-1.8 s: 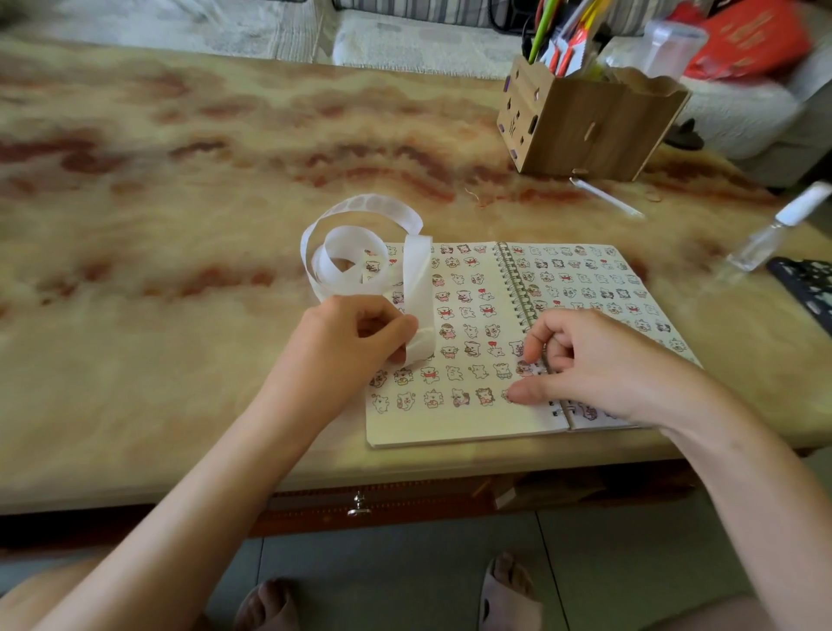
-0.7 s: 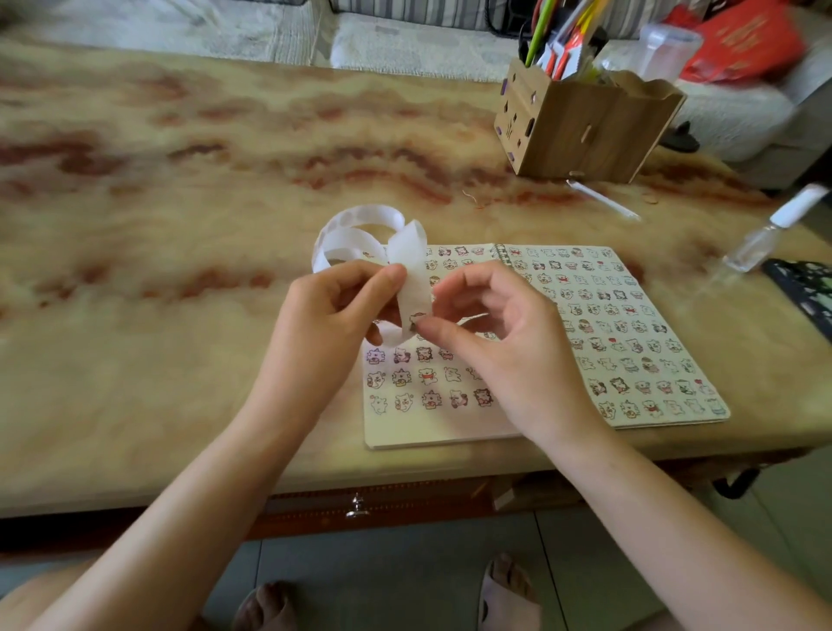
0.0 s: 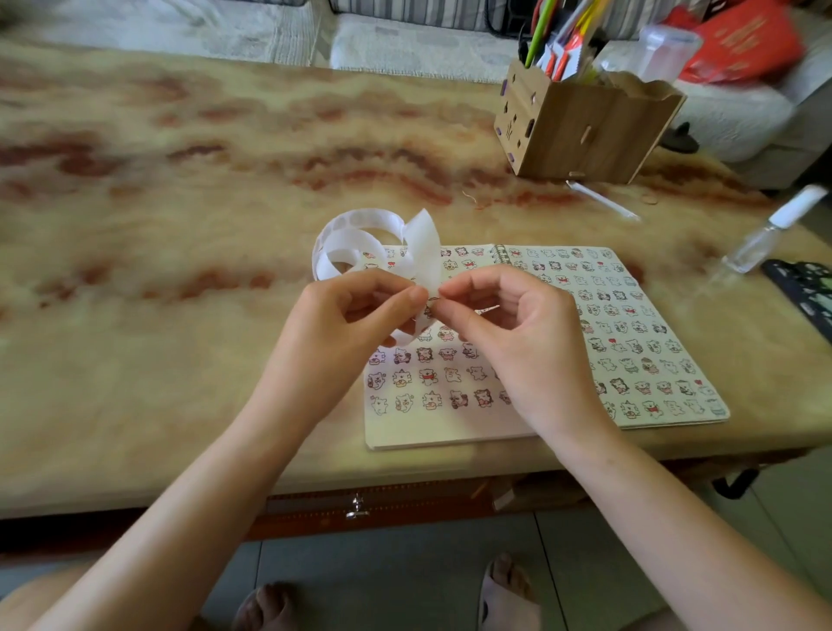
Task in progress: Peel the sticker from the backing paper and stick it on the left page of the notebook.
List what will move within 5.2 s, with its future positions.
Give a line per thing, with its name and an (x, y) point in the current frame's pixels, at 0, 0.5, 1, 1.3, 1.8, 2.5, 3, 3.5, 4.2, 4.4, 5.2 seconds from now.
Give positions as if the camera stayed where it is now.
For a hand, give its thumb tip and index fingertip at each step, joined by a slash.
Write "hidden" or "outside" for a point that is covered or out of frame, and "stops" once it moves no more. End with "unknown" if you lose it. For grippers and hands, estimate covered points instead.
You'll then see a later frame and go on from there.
white sticker backing strip: (410, 252) (411, 252) (405, 263) (390, 258) (391, 258) (391, 258) (392, 259) (391, 258) (389, 259) (400, 259) (401, 253)
round cartoon sticker: (428, 310) (428, 314) (445, 315) (528, 360) (534, 390) (533, 393) (534, 393) (531, 394) (531, 394) (531, 394) hidden
round cartoon sticker with red heart: hidden hidden hidden hidden hidden hidden hidden hidden hidden (407, 335) (406, 300)
left hand: (421, 292)/(429, 303) (423, 291)/(431, 306) (411, 299)/(417, 320) (417, 318)/(419, 346) (415, 318)/(417, 345) (415, 320)/(417, 347) (414, 321)/(416, 347) (415, 320)/(414, 347) (412, 314)/(413, 342) (397, 285)/(407, 303) (381, 253)/(403, 284)
right hand: (431, 306)/(435, 290) (427, 313)/(431, 305) (444, 318)/(451, 314) (521, 356)/(525, 356) (515, 379)/(526, 381) (517, 380)/(527, 386) (515, 389)/(531, 384) (524, 381)/(531, 351) (517, 320)/(527, 320) (493, 296)/(491, 294) (408, 303)/(418, 289)

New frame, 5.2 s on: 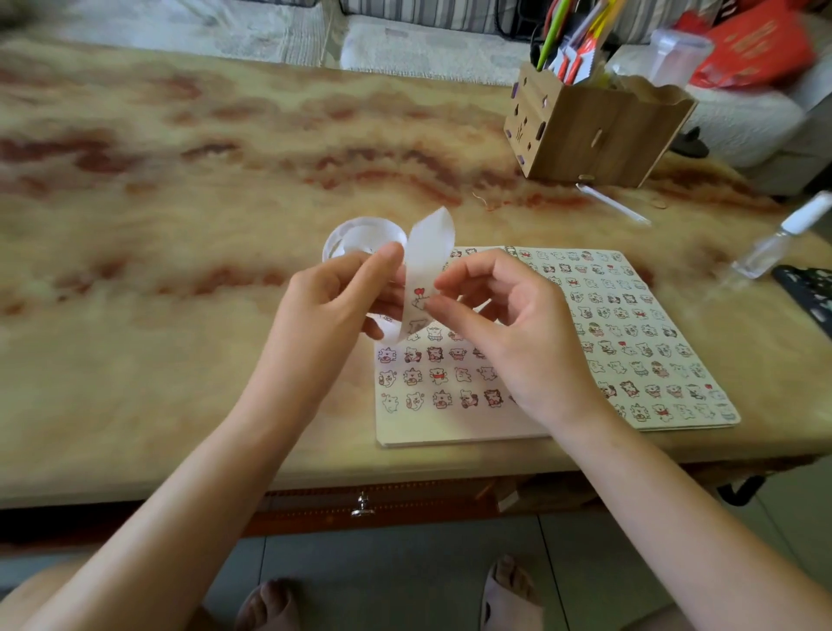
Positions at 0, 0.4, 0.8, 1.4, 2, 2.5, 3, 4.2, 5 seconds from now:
white sticker backing strip: (416, 252) (403, 248) (402, 245) (400, 248) (398, 255) (396, 264) stops
round cartoon sticker with red heart: (420, 299) (424, 298) (423, 298) (419, 308) (418, 315) (401, 403) (392, 426) stops
left hand: (397, 252)/(418, 284) (417, 280)/(425, 289) (417, 281)/(424, 290) (412, 279)/(419, 300) (407, 284)/(416, 306) (408, 303)/(406, 330) (408, 312)/(403, 340) stops
right hand: (422, 302)/(433, 288) (426, 298)/(427, 283) (427, 299)/(428, 287) (423, 309)/(421, 295) (421, 306)/(425, 305) (402, 395)/(404, 395) (383, 410)/(391, 417) stops

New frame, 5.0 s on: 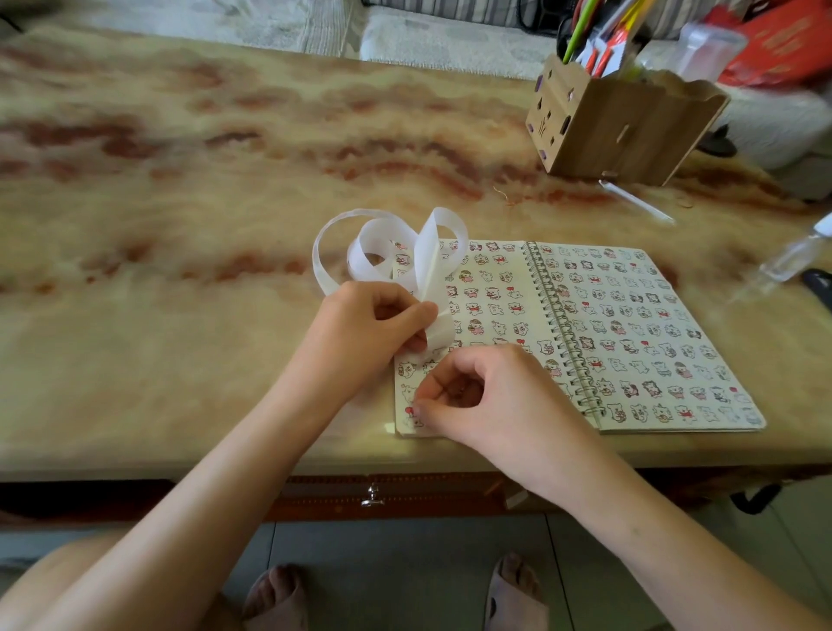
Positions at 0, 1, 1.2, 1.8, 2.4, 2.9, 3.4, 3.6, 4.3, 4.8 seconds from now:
round cartoon sticker: hidden hidden hidden (433, 314) (443, 305) (444, 310) (443, 311) (443, 311) (444, 307) (442, 413)
left hand: (431, 305)/(428, 331) (431, 304)/(426, 333) (431, 304)/(426, 333) (413, 264)/(424, 286) (439, 276)/(444, 299) (444, 283)/(444, 303) (442, 284)/(445, 304) (440, 283)/(443, 305) (428, 280)/(431, 304) (430, 304)/(425, 331)
right hand: (405, 403)/(416, 407) (400, 393)/(427, 370) (405, 400)/(429, 371) (446, 311)/(460, 290) (446, 296)/(449, 284) (449, 303)/(451, 293) (447, 305)/(448, 295) (448, 305)/(450, 295) (454, 301)/(455, 303) (432, 406)/(442, 404)

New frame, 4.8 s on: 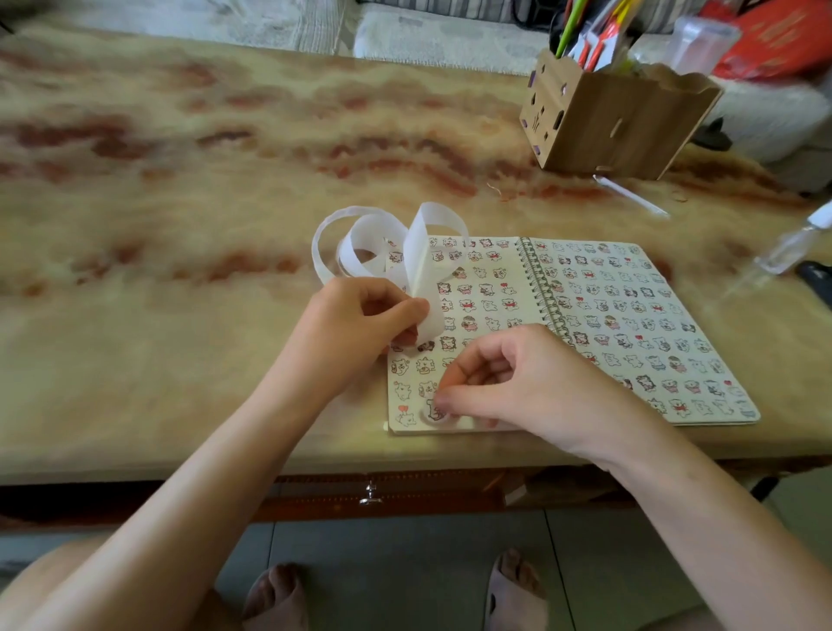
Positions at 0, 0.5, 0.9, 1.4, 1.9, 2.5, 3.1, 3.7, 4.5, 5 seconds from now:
round cartoon sticker: hidden hidden hidden hidden hidden (430, 308) (435, 295) (434, 307) (462, 400) (462, 410)
left hand: (423, 301)/(419, 328) (424, 303)/(420, 329) (424, 304)/(420, 330) (425, 306)/(421, 329) (424, 306)/(420, 330) (410, 259)/(420, 276) (426, 271)/(435, 290) (426, 279)/(429, 305) (423, 296)/(419, 324) (423, 301)/(419, 329)
right hand: (425, 403)/(436, 401) (416, 403)/(430, 404) (417, 405)/(431, 404) (424, 399)/(442, 375) (417, 396)/(445, 378) (439, 305)/(450, 283) (438, 294)/(439, 282) (437, 304)/(440, 301) (457, 396)/(461, 392) (452, 410)/(457, 401)

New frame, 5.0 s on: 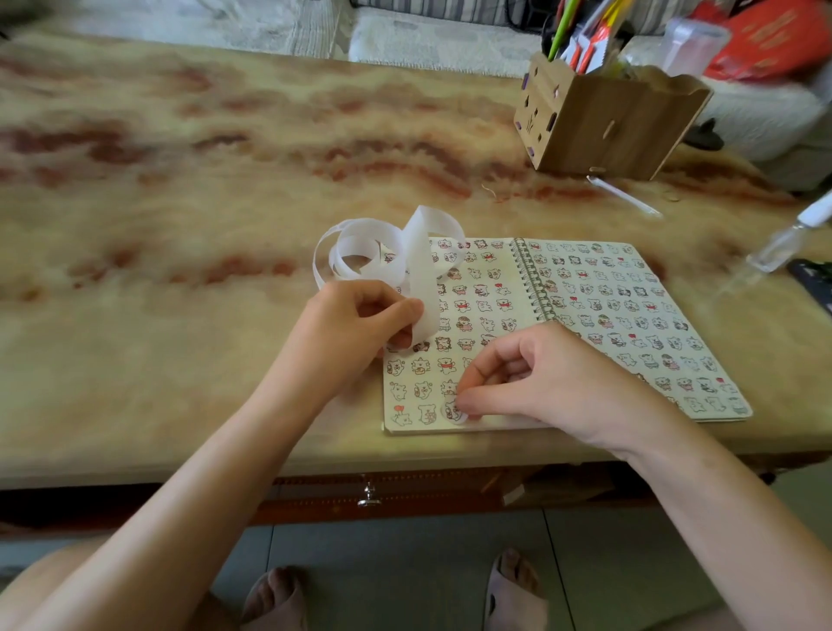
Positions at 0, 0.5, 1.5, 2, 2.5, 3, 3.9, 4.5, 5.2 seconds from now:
round cartoon sticker: hidden hidden hidden hidden (422, 300) (441, 295) (441, 307) (484, 402) (481, 408)
left hand: (418, 302)/(414, 330) (419, 301)/(415, 329) (419, 303)/(415, 332) (417, 303)/(413, 331) (402, 252)/(415, 267) (425, 264)/(434, 288) (422, 280)/(431, 302) (424, 300)/(425, 326) (425, 304)/(426, 326)
right hand: (448, 410)/(452, 400) (442, 409)/(450, 404) (429, 393)/(460, 376) (446, 398)/(459, 382) (443, 298)/(455, 269) (445, 291)/(447, 279) (443, 305)/(448, 302) (468, 396)/(475, 393) (465, 406)/(473, 401)

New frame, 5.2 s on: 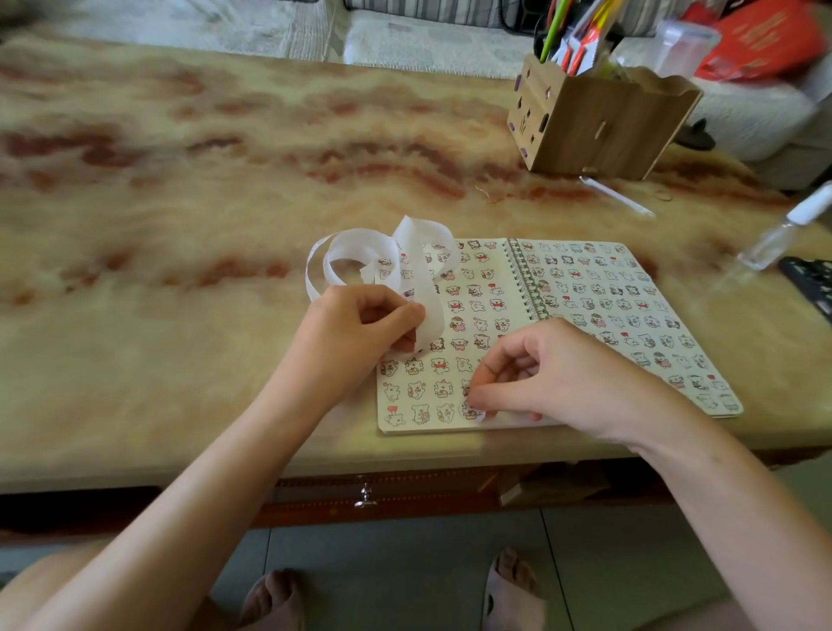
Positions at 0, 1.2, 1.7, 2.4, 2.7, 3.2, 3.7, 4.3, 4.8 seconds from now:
round cartoon sticker: hidden hidden hidden (438, 301) (438, 303) (439, 309) (449, 313) (502, 405) (502, 408)
left hand: (418, 304)/(419, 326) (418, 311)/(420, 331) (409, 279)/(416, 295) (431, 279)/(435, 298) (431, 280)/(436, 300) (434, 286)/(437, 306) (428, 289)/(431, 312) (428, 311)/(427, 337) (426, 312)/(425, 337)
right hand: (458, 405)/(466, 400) (455, 395)/(472, 371) (453, 339)/(456, 331) (440, 299)/(447, 286) (442, 299)/(442, 285) (439, 309)/(446, 296) (452, 308)/(455, 308) (492, 399)/(500, 400) (483, 400)/(495, 402)

